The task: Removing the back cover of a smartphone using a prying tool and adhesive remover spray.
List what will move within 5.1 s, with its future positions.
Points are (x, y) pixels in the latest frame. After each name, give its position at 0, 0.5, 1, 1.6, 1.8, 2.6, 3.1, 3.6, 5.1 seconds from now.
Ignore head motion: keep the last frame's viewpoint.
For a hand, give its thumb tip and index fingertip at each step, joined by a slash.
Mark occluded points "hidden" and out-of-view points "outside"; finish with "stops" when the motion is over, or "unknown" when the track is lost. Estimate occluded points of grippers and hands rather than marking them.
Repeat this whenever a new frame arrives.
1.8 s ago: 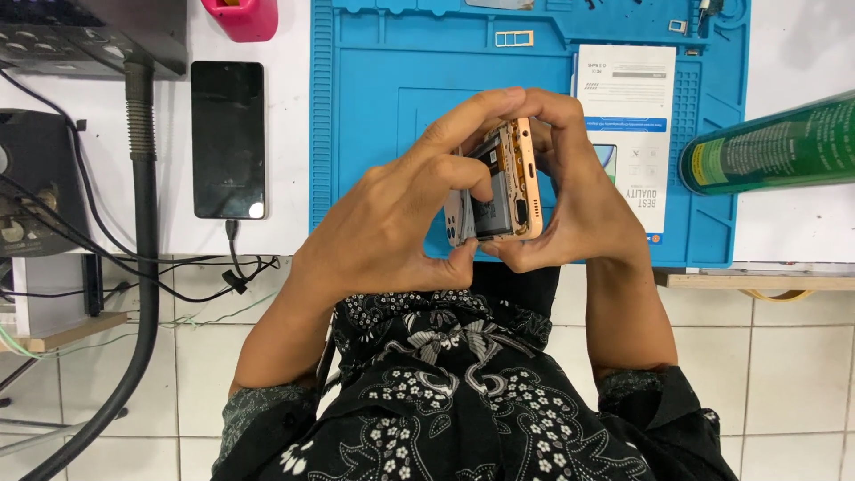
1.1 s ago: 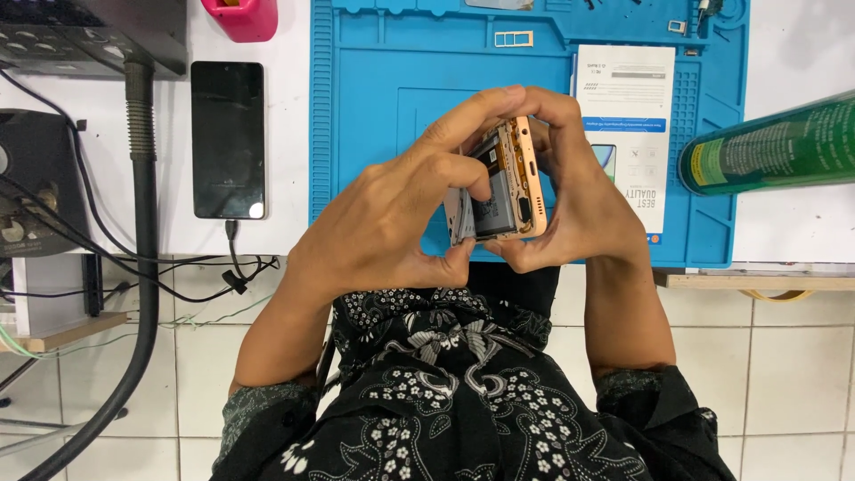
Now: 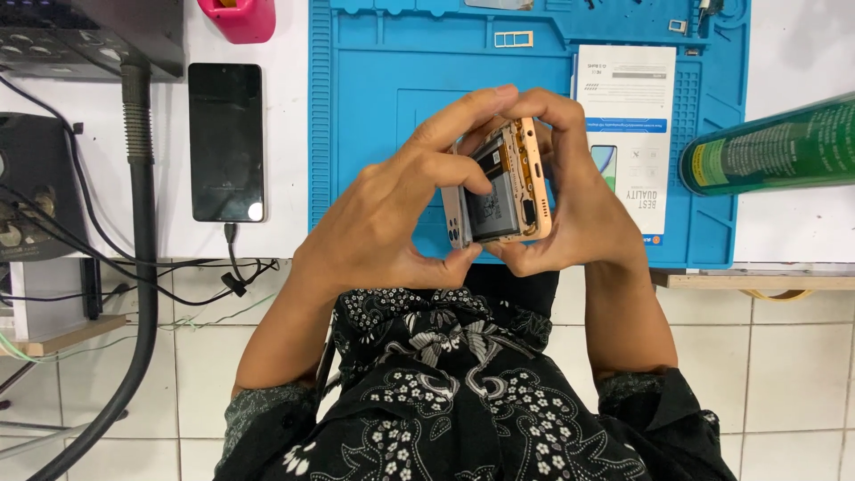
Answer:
peach smartphone with loose back cover: (502, 186) (498, 176) (492, 196) (489, 205) (486, 206) (489, 205) (488, 201) (492, 211) (487, 247)
left hand: (483, 240)/(482, 186) (491, 241)/(446, 104) (473, 254)/(454, 142) (461, 255)/(459, 163) (461, 254)/(460, 164) (456, 256)/(464, 179) (458, 247)/(463, 163) (474, 268)/(445, 172) (472, 265)/(441, 208)
right hand: (488, 236)/(512, 117) (476, 238)/(508, 107) (475, 258)/(502, 134) (478, 259)/(505, 146) (477, 257)/(502, 146) (477, 265)/(510, 149) (477, 257)/(507, 143) (477, 268)/(513, 151) (485, 303)/(503, 194)

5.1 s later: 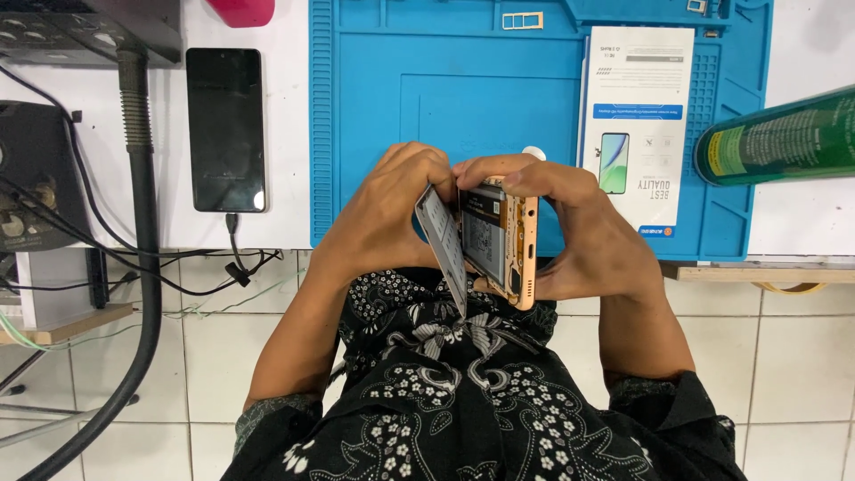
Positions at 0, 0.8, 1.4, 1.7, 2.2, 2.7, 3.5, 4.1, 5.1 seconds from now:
peach smartphone with loose back cover: (492, 240) (490, 244) (486, 239) (503, 213) (524, 212) (525, 219) (507, 211) (492, 220) (479, 230)
green aerosol spray can: (790, 139) (790, 139) (790, 139) (790, 139) (790, 139) (790, 139) (790, 139) (790, 139) (623, 281)
left hand: (476, 258)/(445, 199) (472, 261)/(442, 201) (469, 261)/(439, 203) (477, 264)/(452, 192) (468, 188)/(466, 186) (479, 243)/(501, 182) (490, 143)/(496, 85) (507, 145)/(525, 128) (515, 165)/(525, 150)
right hand: (489, 298)/(508, 187) (488, 298)/(501, 189) (482, 292)/(497, 181) (490, 279)/(519, 148) (640, 147)/(484, 137) (502, 256)/(470, 139) (483, 239)/(483, 128) unknown

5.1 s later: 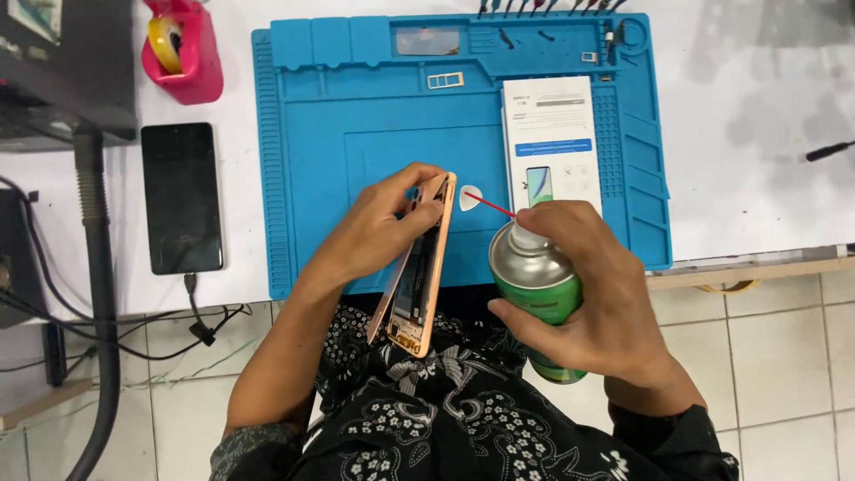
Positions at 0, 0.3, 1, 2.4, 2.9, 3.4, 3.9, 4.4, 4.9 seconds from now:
green aerosol spray can: (541, 297) (513, 288) (512, 286) (679, 157) stops
left hand: (441, 203)/(453, 189) (437, 203)/(452, 192) (440, 204)/(453, 192) (437, 193)/(448, 180) (417, 200)/(422, 146) (406, 198)/(419, 151) (399, 205)/(422, 158) (395, 194)/(419, 174) (388, 193)/(416, 167)
right hand: (497, 300)/(527, 219) (466, 285)/(477, 214) (463, 282)/(473, 208) (689, 255)/(713, 233) (414, 261)/(407, 183) (407, 261)/(408, 177) (403, 263)/(401, 177) (393, 267)/(409, 174) (398, 266)/(407, 172)

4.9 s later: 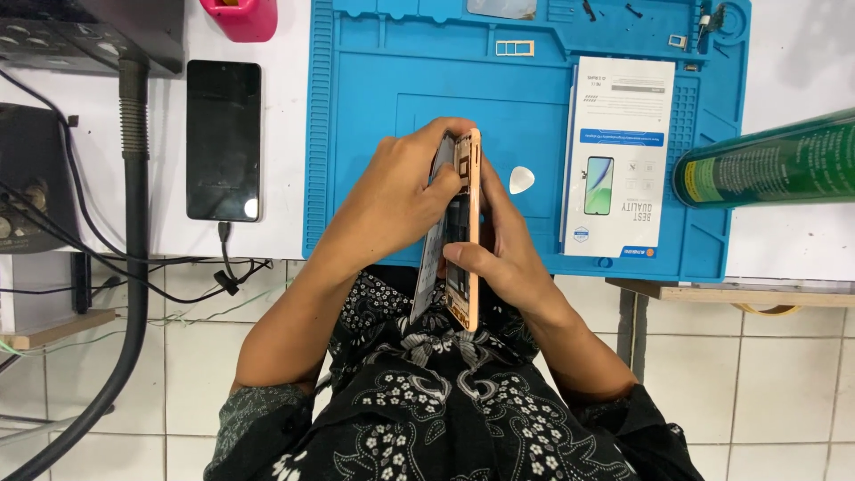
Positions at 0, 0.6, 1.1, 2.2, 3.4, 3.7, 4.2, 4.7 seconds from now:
right hand: (447, 242)/(466, 142) (448, 241)/(463, 143) (451, 243)/(460, 146) (452, 241)/(463, 145) (454, 259)/(464, 152) stops

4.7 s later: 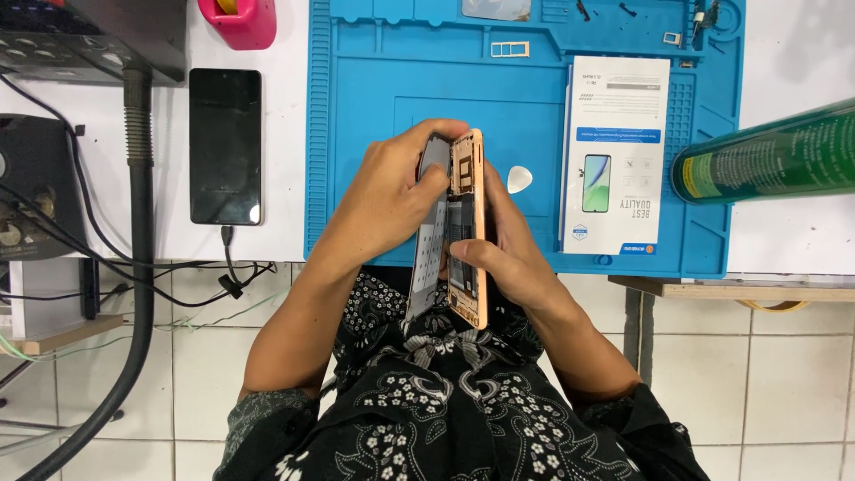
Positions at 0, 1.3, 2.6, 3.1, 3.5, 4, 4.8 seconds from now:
left hand: (434, 170)/(464, 132) (433, 179)/(467, 138) (442, 166)/(456, 173) (442, 166)/(459, 162) (441, 168)/(459, 166) (439, 166)/(463, 158) (447, 174)/(460, 140)
right hand: (447, 259)/(460, 151) (452, 258)/(462, 151) (446, 255)/(472, 144) (451, 254)/(472, 143) (453, 256)/(468, 144) (449, 252)/(470, 140) (434, 260)/(479, 154)

